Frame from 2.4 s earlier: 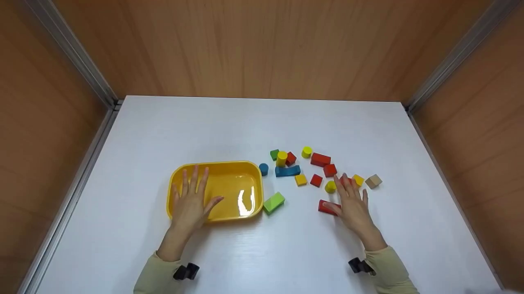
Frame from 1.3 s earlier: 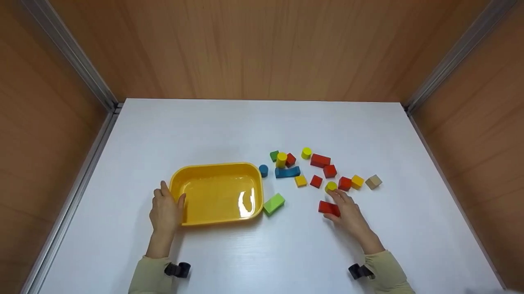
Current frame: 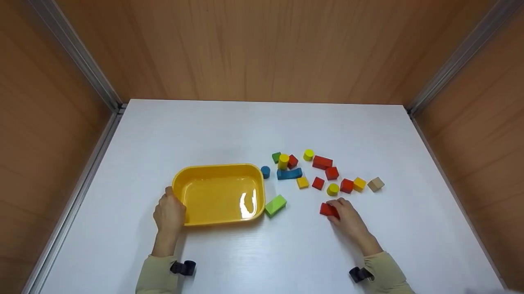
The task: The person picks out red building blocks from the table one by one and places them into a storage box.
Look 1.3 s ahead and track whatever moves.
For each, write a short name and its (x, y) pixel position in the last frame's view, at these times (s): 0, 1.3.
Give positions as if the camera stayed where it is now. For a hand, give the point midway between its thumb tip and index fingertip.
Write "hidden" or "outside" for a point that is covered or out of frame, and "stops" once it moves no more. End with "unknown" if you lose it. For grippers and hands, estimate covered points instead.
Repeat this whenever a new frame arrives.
red rectangular block: (331, 211) (309, 205)
right hand: (324, 212) (303, 206)

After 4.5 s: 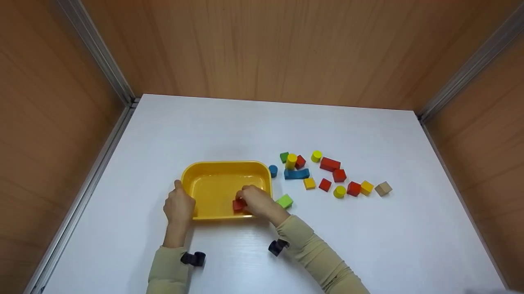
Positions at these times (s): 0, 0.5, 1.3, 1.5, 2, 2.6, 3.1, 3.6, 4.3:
right hand: (236, 205) (236, 206) (237, 206) (238, 204) (239, 198) (250, 194) (268, 187) (282, 184) (302, 173)

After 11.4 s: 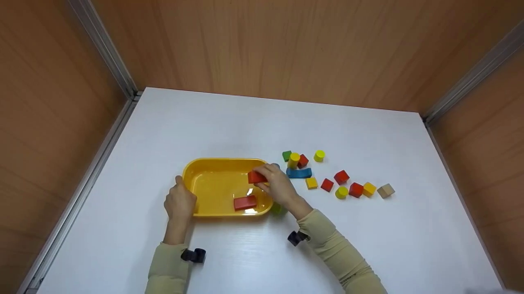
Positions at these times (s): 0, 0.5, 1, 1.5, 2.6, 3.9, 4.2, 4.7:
red rectangular block: (258, 176) (254, 179) (253, 183) stops
right hand: (250, 178) (247, 181) (244, 184) (247, 188) (247, 188) (269, 181) (279, 182) (298, 183)

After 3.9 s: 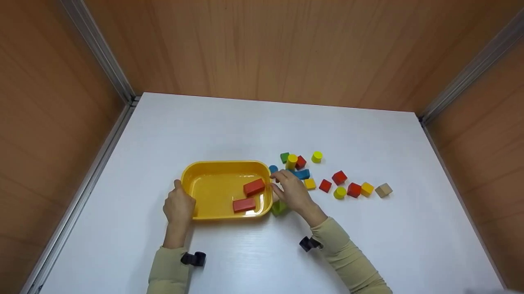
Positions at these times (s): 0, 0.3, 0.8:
right hand: (267, 183) (277, 184) (296, 184)

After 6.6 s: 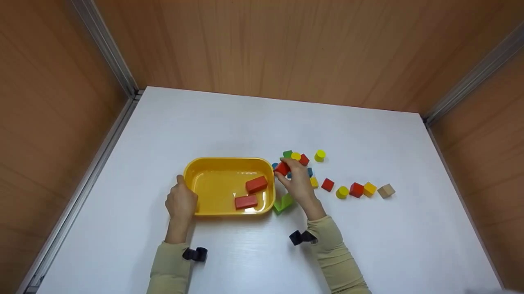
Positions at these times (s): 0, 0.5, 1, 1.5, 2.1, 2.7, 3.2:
red cube: (282, 169) (266, 169) (250, 170) (241, 173) (239, 177) stops
right hand: (274, 167) (258, 167) (241, 168) (233, 173) (232, 178) stops

